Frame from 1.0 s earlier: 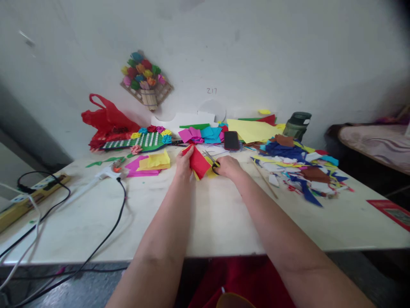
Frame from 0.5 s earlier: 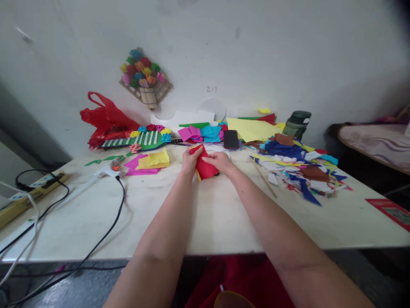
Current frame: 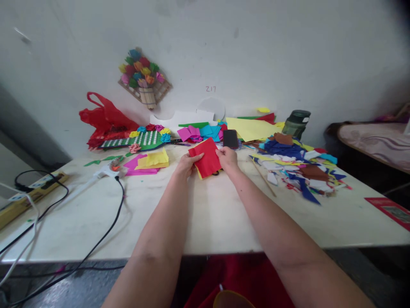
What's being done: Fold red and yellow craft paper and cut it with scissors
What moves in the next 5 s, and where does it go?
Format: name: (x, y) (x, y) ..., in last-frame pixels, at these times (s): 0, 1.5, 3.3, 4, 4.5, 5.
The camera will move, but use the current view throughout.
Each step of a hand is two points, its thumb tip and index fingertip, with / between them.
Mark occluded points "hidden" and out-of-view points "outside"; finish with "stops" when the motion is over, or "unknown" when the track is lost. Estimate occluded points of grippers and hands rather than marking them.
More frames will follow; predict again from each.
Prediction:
red and yellow paper stack: (206, 158) (205, 156) (208, 164) (210, 163) (213, 163) (214, 163)

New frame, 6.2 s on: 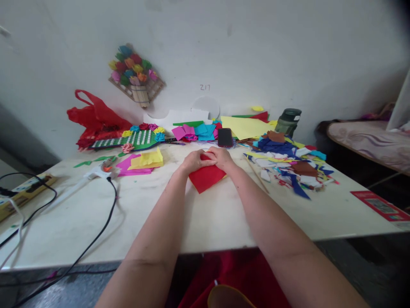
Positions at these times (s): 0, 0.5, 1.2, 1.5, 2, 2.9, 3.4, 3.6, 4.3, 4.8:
red and yellow paper stack: (206, 175) (204, 176) (195, 156) (196, 156) (197, 157) (198, 157) (199, 158) (199, 158) (193, 156) (189, 155)
left hand: (214, 164)/(208, 158) (211, 169)/(209, 166) (194, 146)/(193, 145) (194, 147)/(194, 146) (196, 148)/(195, 148) (195, 149)/(194, 151) (196, 150)/(194, 152) (197, 148)/(197, 150) (195, 149)/(194, 149) (190, 148)/(188, 147)
right hand: (205, 153)/(207, 157) (202, 156)/(205, 159) (202, 152)/(202, 157) (202, 156)/(207, 158) (202, 154)/(204, 154) (203, 151)/(208, 156) (201, 153)/(208, 158) (202, 153)/(207, 158) (208, 151)/(209, 156) (212, 168)/(209, 162)

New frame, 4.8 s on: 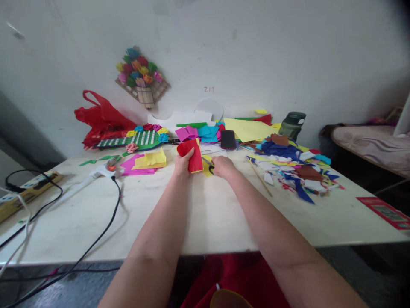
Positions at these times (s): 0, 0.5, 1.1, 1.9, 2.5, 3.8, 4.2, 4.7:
black-handled scissors: (209, 164) (215, 160) (206, 159) (201, 162) stops
right hand: (216, 169)/(212, 164) (218, 165)/(217, 162) (203, 154)/(204, 160) (200, 158)/(203, 166) (199, 163)/(203, 166) stops

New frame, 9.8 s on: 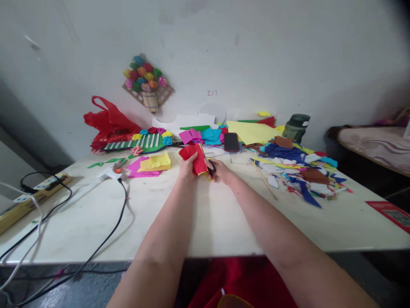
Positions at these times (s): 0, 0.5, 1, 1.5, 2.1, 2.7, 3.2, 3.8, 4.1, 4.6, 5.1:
right hand: (204, 161)/(207, 167) (202, 162)/(206, 167) (205, 159)/(207, 167) (205, 159)/(207, 166) (205, 160)/(207, 166) (207, 157)/(207, 166) (206, 158)/(207, 165) (209, 156)/(207, 165) (208, 156)/(208, 163) (208, 155)/(208, 161) (207, 157)/(209, 158)

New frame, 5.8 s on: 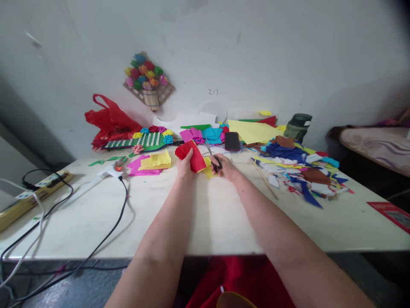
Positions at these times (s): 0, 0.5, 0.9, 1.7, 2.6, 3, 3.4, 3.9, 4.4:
red and yellow paper stack: (193, 157) (190, 156) (187, 155) (194, 155) (203, 153) (203, 152) (206, 155) (208, 158) (208, 158)
black-handled scissors: (214, 159) (214, 160) (212, 160) (217, 173) stops
left hand: (193, 150)/(190, 149) (189, 149)/(186, 148) (185, 147)/(183, 147) (196, 149)/(194, 148) (199, 155)/(199, 156) (199, 153)/(198, 155) (201, 155)/(201, 156) stops

